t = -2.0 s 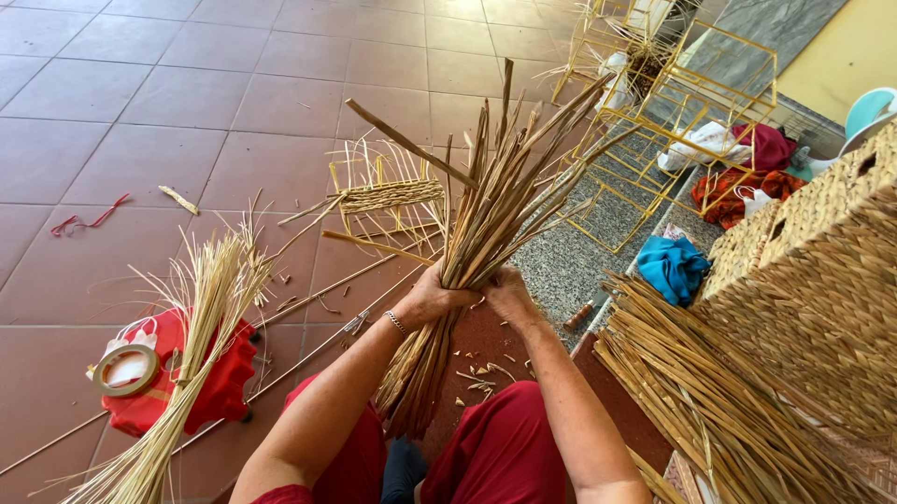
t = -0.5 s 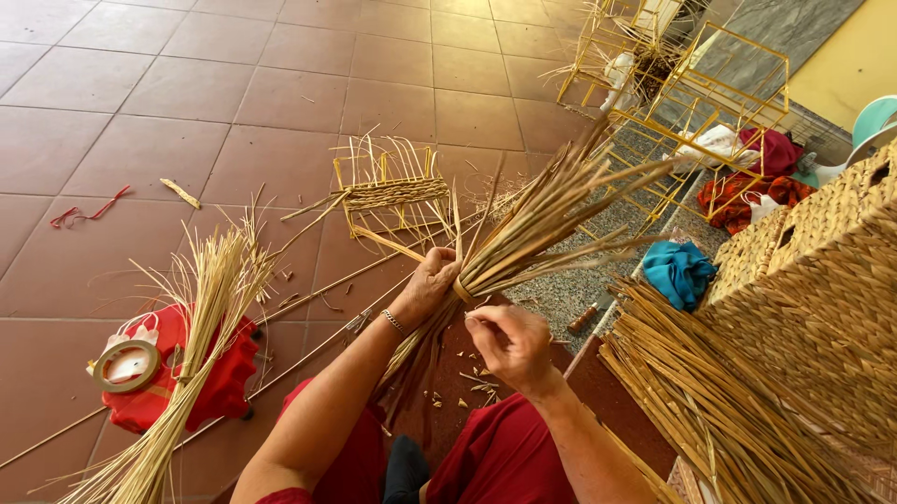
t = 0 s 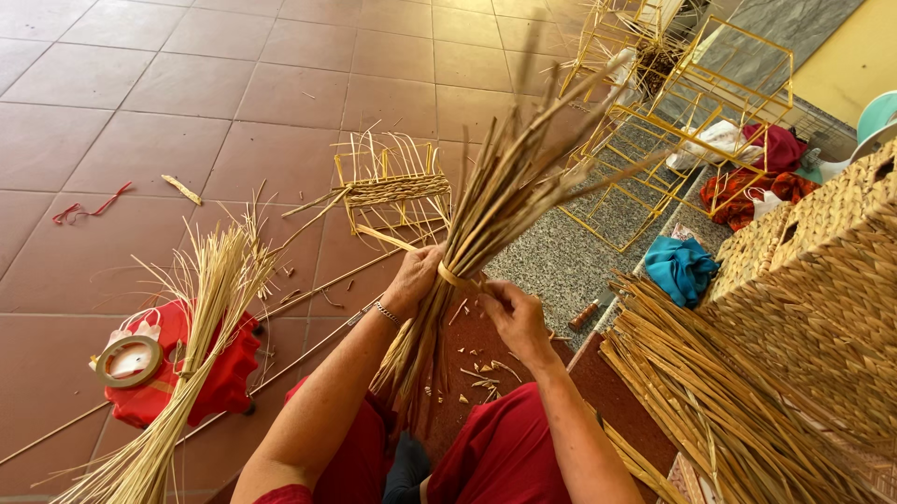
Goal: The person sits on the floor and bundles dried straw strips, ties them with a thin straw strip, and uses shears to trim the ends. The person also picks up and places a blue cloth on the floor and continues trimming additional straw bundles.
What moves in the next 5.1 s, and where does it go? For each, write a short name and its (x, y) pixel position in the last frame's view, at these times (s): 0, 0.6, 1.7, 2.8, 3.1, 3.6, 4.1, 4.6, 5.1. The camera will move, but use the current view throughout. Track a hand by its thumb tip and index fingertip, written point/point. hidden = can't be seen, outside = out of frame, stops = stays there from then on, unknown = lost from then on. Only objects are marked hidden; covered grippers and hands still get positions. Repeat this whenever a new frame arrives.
bundle of brown dried straw: (455, 266) (455, 262) (455, 249) (431, 239) (429, 248) (456, 249) (444, 261) (442, 267) (460, 258)
thin straw binding strip: (450, 276) (451, 275) (450, 269) (414, 246) (408, 257) (429, 251) (413, 269) (412, 282) (428, 264)
left hand: (442, 242)/(455, 261) (441, 235)/(457, 255) (433, 237)/(437, 246) (399, 241)/(396, 232) (385, 234)/(388, 234) (366, 250)/(335, 215) (384, 277)/(389, 256) (401, 295)/(405, 296) (410, 282)/(398, 279)
right hand: (479, 300)/(480, 289) (545, 272)/(516, 265) (456, 275)/(459, 257) (404, 256)/(404, 221) (405, 269)/(408, 243) (432, 258)/(435, 247) (415, 276)/(420, 264) (420, 281)/(421, 270) (440, 261)/(441, 256)

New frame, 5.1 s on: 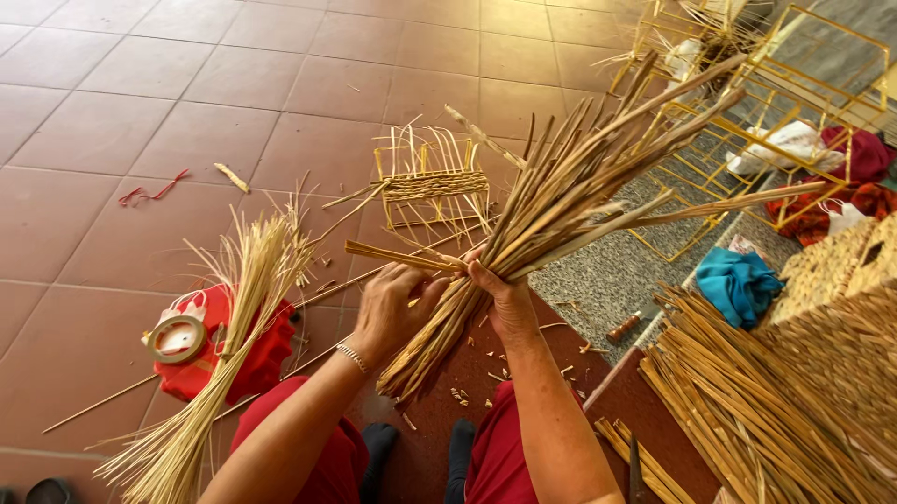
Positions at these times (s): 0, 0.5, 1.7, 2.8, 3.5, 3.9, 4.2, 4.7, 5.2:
bundle of brown dried straw: (493, 263) (483, 263) (461, 267) (441, 260) (438, 259) (441, 256) (442, 256) (423, 252) (414, 255)
thin straw binding strip: (460, 267) (458, 274) (452, 283) (437, 276) (430, 280) (436, 286) (437, 294) (419, 289) (418, 274)
left hand: (441, 284)/(429, 280) (451, 303)/(459, 293) (469, 299)/(461, 257) (441, 275)/(451, 251) (427, 264)/(451, 249) (431, 258)/(452, 255) (436, 261)/(452, 257) (428, 252)/(434, 243) (402, 240)/(417, 229)
right hand: (472, 265)/(474, 259) (471, 262)/(466, 262) (464, 262)/(447, 250) (460, 276)/(466, 265) (440, 291)/(441, 264) (436, 275)/(444, 265) (437, 280)/(441, 276) (414, 310)/(422, 283) (445, 285)/(440, 273)

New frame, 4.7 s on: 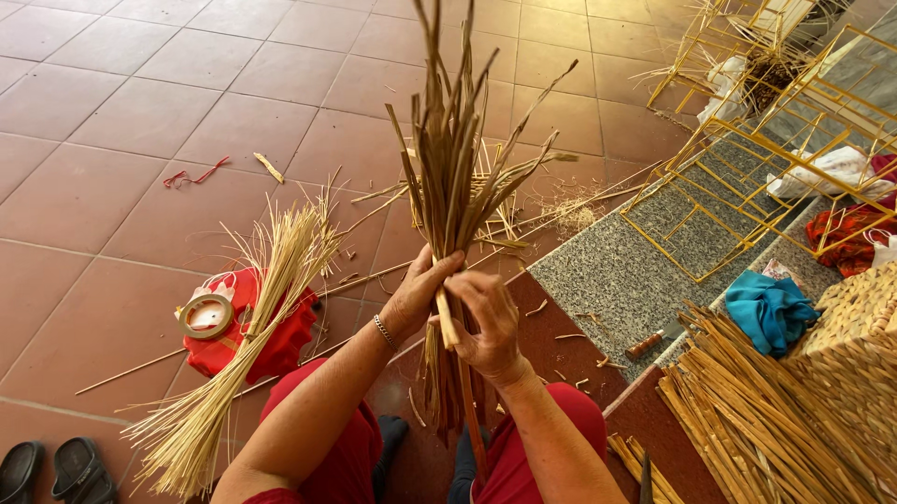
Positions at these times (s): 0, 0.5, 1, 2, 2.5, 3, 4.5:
bundle of brown dried straw: (448, 255) (439, 257) (453, 257) (435, 253) (437, 261) (443, 268) (475, 257)
thin straw binding strip: (443, 291) (442, 276) (450, 266) (442, 264) (441, 273) (445, 278) (472, 259)
left hand: (454, 255)/(460, 247) (429, 242)/(444, 232) (467, 275)/(448, 232) (407, 233)/(450, 236) (412, 235)/(450, 242) (427, 232)/(459, 253) (474, 288)/(480, 254)
right hand: (437, 312)/(446, 286) (469, 289)/(464, 277) (466, 287)/(470, 270) (468, 275)/(473, 261) (462, 277)/(463, 267) (458, 284)/(468, 265) (488, 265)/(500, 260)

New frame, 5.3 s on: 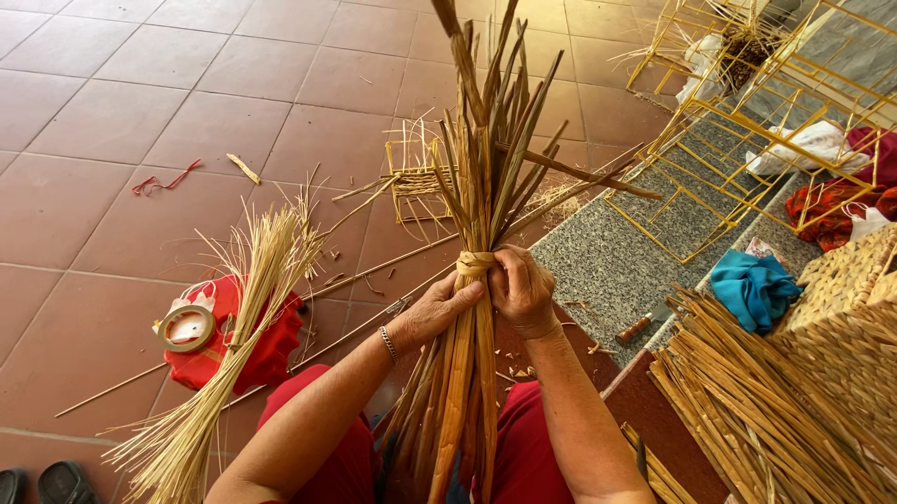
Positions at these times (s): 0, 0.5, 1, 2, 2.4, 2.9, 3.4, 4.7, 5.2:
bundle of brown dried straw: (476, 256) (472, 259) (471, 272) (511, 161) (535, 153) (523, 301) (451, 290) (457, 364) (472, 317)
thin straw binding strip: (475, 262) (470, 266) (472, 279) (518, 137) (545, 135) (529, 296) (456, 285) (462, 363) (477, 313)
left hand: (477, 286)/(486, 270) (482, 296)/(487, 277) (486, 318)/(490, 309) (478, 311)/(452, 222) (472, 315)/(455, 248) (431, 401)/(438, 350) (384, 373)/(385, 336) (329, 396)/(355, 371) (377, 384)/(381, 360)
right hand: (495, 259)/(501, 253) (493, 266)/(497, 259) (495, 267)/(498, 264) (473, 266)/(478, 245) (500, 235)/(500, 217) (492, 319)/(500, 298) (468, 361)/(463, 358) (451, 418)/(441, 414) (474, 451)/(465, 448)

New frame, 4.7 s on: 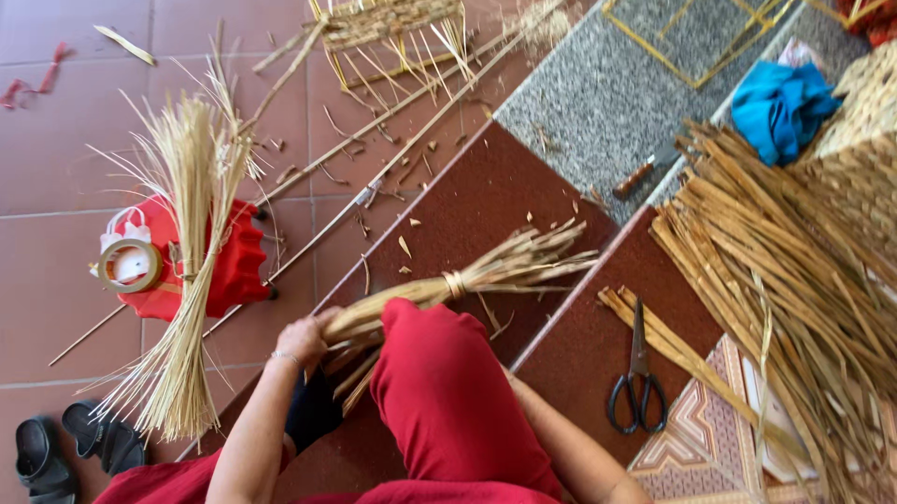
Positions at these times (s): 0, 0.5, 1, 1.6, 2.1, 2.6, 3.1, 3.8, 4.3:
bundle of brown dried straw: (448, 287) (459, 233) (491, 218) (534, 203) stops
thin straw binding strip: (454, 284) (463, 229) (492, 213) (531, 199) stops
black shears: (638, 372) (638, 372) (638, 372) (643, 372) (657, 391) (627, 446) (640, 414) (628, 413) (628, 413)
few wide flat straw strips: (694, 364) (694, 364) (694, 364) (694, 364) (694, 364) (715, 393) (708, 352) (572, 312) (493, 290)
left hand: (317, 343)/(340, 312) (366, 324)/(365, 297) (411, 299)/(405, 269) (441, 251)/(433, 230) (517, 253)/(520, 244) (624, 333)/(642, 320) (599, 306)/(609, 294) (492, 237)/(495, 206) (465, 230)/(476, 220)
right hand: (447, 349)/(437, 345) (474, 378)/(466, 375) (607, 374)/(604, 365) (613, 363)/(640, 364) (638, 380)/(657, 382) (617, 430)/(626, 429) (622, 405)/(645, 402) (575, 325)/(589, 308) (495, 327)/(513, 291)

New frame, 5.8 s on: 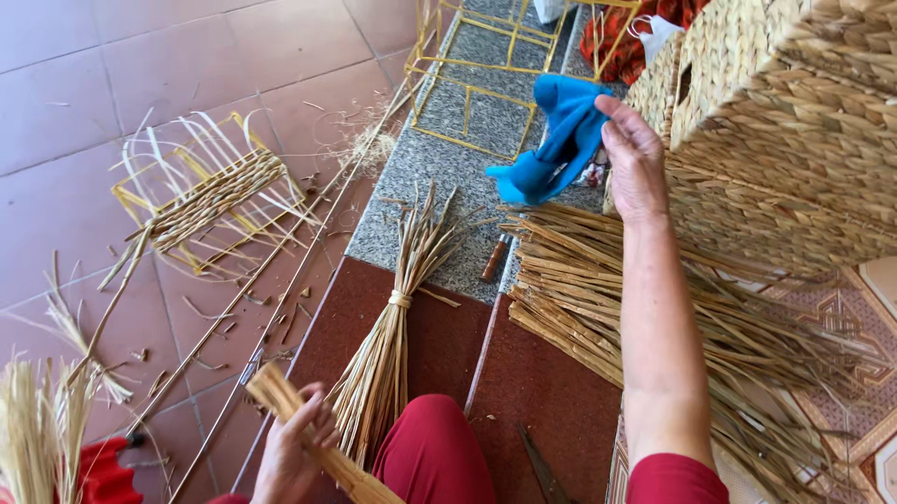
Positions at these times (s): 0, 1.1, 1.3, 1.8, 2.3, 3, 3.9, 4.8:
black shears: (544, 473) (544, 473) (544, 473) (544, 473) (544, 473) (544, 473) (557, 487) outside
blue cloth: (561, 137) (352, 410) (362, 392) (357, 284) (369, 332) (379, 337) (396, 308) (396, 308)
few wide flat straw strips: (336, 459) outside outside outside outside outside outside outside
left hand: (314, 399)/(320, 389) (325, 398)/(322, 404) (293, 390)/(286, 407) outside/(160, 502) (161, 501)/(160, 489) outside/(316, 496) (341, 388)/(352, 372) (264, 485)/(284, 465)
right hand: (602, 124)/(600, 102) (359, 435)/(354, 404) (370, 373)/(373, 366) (524, 106)/(520, 114) (478, 171)/(480, 169) (483, 223)/(487, 212) outside/(574, 492) outside/(405, 485)

